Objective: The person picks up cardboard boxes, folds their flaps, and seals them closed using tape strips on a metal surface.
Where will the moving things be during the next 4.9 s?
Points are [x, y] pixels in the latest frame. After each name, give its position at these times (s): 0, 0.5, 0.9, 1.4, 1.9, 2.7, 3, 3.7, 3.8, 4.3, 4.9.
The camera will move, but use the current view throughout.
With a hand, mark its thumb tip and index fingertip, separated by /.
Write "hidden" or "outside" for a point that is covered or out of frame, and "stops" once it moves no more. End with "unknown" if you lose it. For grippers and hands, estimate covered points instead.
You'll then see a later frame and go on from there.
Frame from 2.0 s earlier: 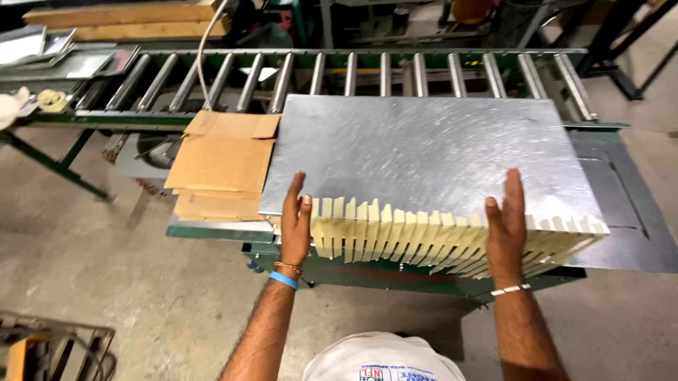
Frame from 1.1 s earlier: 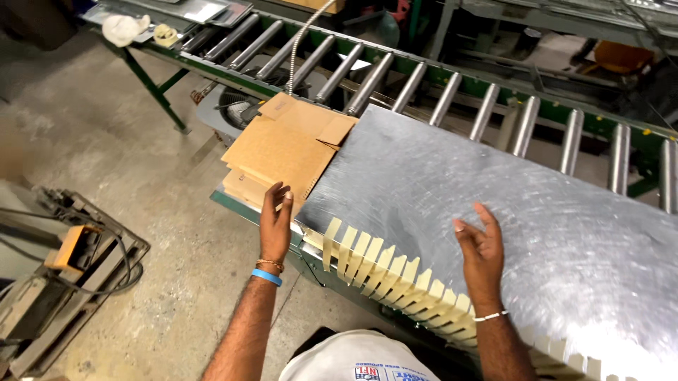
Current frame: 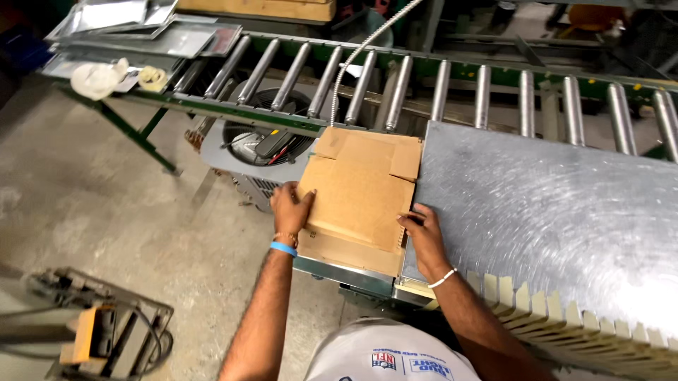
small brown cardboard box: [360, 190] [404, 152] [639, 177] [661, 222] [647, 220] [648, 222] [648, 219] [616, 224] [614, 224] [616, 218] [616, 217]
left hand: [315, 192]/[302, 188] [333, 194]/[327, 186] [448, 196]/[436, 178] outside/[641, 165] [650, 198]/[613, 164] [635, 207]/[623, 152] outside/[641, 202] [642, 210]/[603, 163] [638, 208]/[612, 170] [660, 251]/[644, 186] [652, 253]/[653, 192]
right hand: [397, 216]/[414, 205] [481, 211]/[494, 189] outside outside outside outside outside outside outside outside outside

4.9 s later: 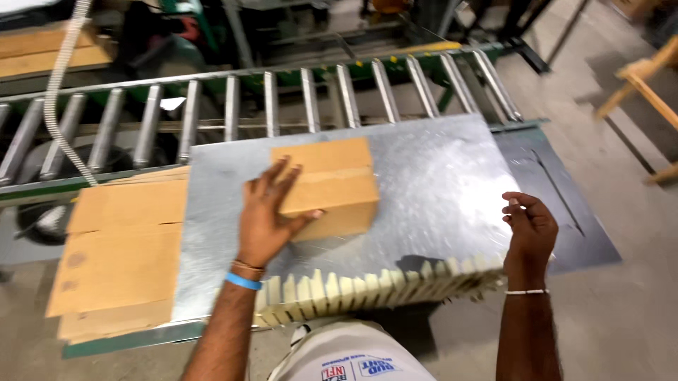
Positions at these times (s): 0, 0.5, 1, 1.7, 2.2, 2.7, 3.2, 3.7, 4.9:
strip of cream masking tape: [261, 300] [261, 300] [261, 300] [261, 300] [240, 312] [239, 308] [233, 322] [232, 358] [336, 188]
left hand: [322, 217]/[302, 167] [322, 215]/[298, 168] [316, 211]/[297, 160] [231, 289]/[231, 269] [238, 287]/[238, 278] [232, 279]/[235, 275] [212, 320]/[216, 314] outside [300, 172]/[289, 156]
right hand: [510, 204]/[505, 196] [424, 206]/[421, 197] [325, 186]/[315, 158] [333, 179]/[320, 155] [332, 176]/[321, 157] [330, 177]/[321, 156] [332, 177]/[319, 154] [322, 182]/[322, 155] [341, 140]/[316, 159]

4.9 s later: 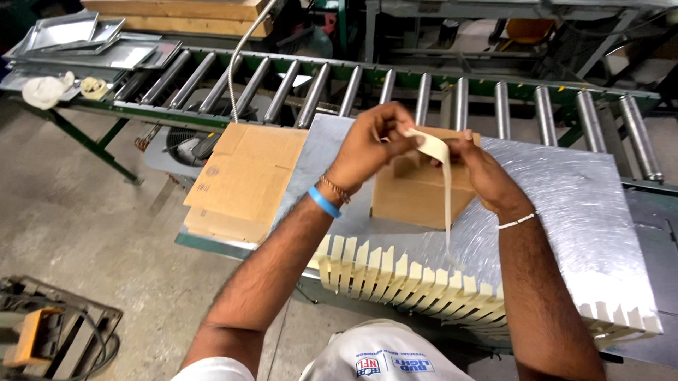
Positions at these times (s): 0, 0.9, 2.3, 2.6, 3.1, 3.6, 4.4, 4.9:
strip of cream masking tape: [446, 175] [449, 153] [442, 150] [442, 151] [440, 152] [439, 147] [450, 155] [450, 155]
left hand: [422, 148]/[418, 132] [395, 135]/[391, 133] [378, 141]/[371, 144] [379, 145]/[371, 146] [382, 148]/[373, 160] [403, 162]/[400, 137] stops
right hand: [463, 136]/[431, 149] [449, 151]/[452, 158] [451, 144]/[457, 155] [449, 145]/[458, 156] [447, 147]/[457, 157] [454, 144]/[461, 153] [477, 161]/[490, 166] [475, 160]/[491, 171]

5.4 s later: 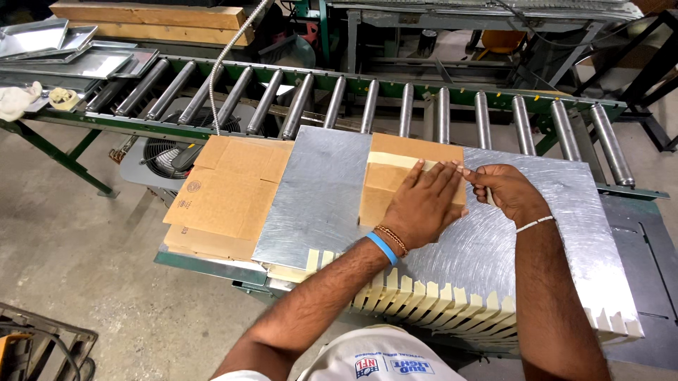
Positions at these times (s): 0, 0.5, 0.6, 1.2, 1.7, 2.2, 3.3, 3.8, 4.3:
small brown cardboard box: [411, 185] [414, 186] [413, 187] [415, 186] [415, 186] [408, 179] [400, 201] [404, 198] [400, 202]
strip of cream masking tape: [432, 165] [433, 168] [433, 169] [434, 167] [434, 168] [424, 181] hidden hidden hidden
left hand: [465, 211]/[460, 173] [398, 185]/[381, 153] [398, 185]/[381, 154] [396, 185]/[382, 155] [397, 184]/[382, 153] [380, 203]/[357, 160] [366, 196]/[355, 175] [370, 197]/[364, 160] [383, 199]/[375, 174]
right hand: [462, 172]/[477, 184] [460, 173]/[471, 186] [457, 171]/[460, 186] [443, 212]/[437, 218] [457, 197]/[450, 197] [463, 196]/[454, 180] [453, 206]/[441, 177] [423, 186]/[437, 149] [421, 191]/[430, 157]

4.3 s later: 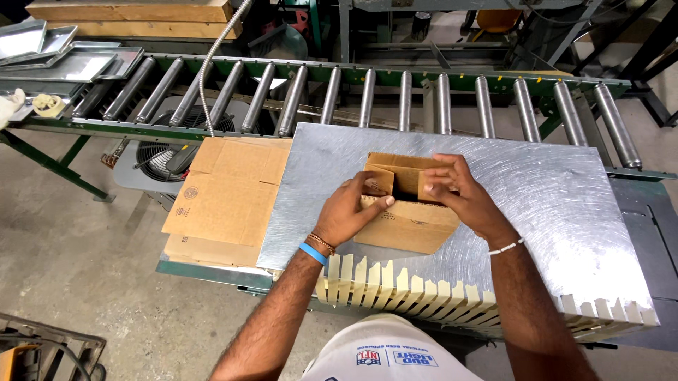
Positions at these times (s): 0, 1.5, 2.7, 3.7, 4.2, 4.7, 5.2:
strip of cream masking tape: [321, 284] [321, 284] [318, 301] [393, 317] [417, 198] [408, 184] [406, 181]
left hand: [389, 201]/[379, 174] [337, 228]/[341, 212] [303, 301]/[306, 296] [375, 291]/[375, 283] [387, 166]/[384, 160] [356, 169]/[349, 166] [353, 168]/[346, 166]
right hand: [428, 191]/[436, 153] [405, 201]/[399, 181] [401, 200]/[398, 177] [404, 196]/[395, 174] [419, 183]/[411, 190] [420, 188]/[433, 204] [425, 188]/[425, 198]

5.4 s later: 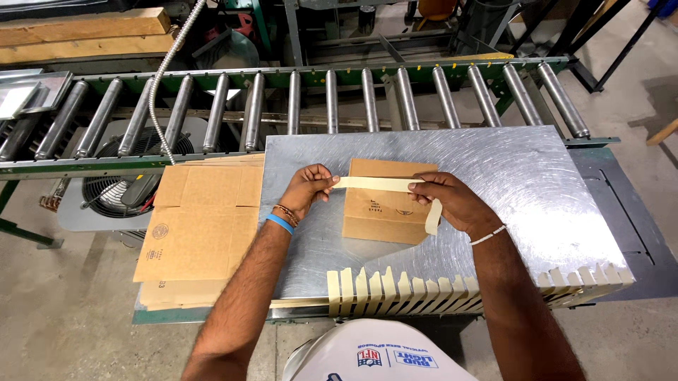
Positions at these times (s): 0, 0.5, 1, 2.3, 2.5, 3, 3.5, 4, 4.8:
strip of cream masking tape: [394, 185] [391, 184] [390, 183] [403, 181] [407, 171] [402, 184] [401, 183] [399, 186] [392, 186]
left hand: [339, 180]/[332, 178] [337, 185]/[334, 182] [355, 196]/[351, 169] [367, 199]/[363, 166] [368, 199]/[364, 166] [367, 198]/[363, 165] [367, 199]/[363, 166] [367, 200]/[363, 167] [451, 229]/[440, 192]
right hand: [412, 189]/[411, 197] [412, 189]/[410, 194] [409, 189]/[409, 196] [454, 182]/[459, 195] [443, 167]/[450, 179] [453, 188]/[457, 199] [451, 185]/[454, 196] [447, 190]/[451, 201] [433, 196]/[435, 206]

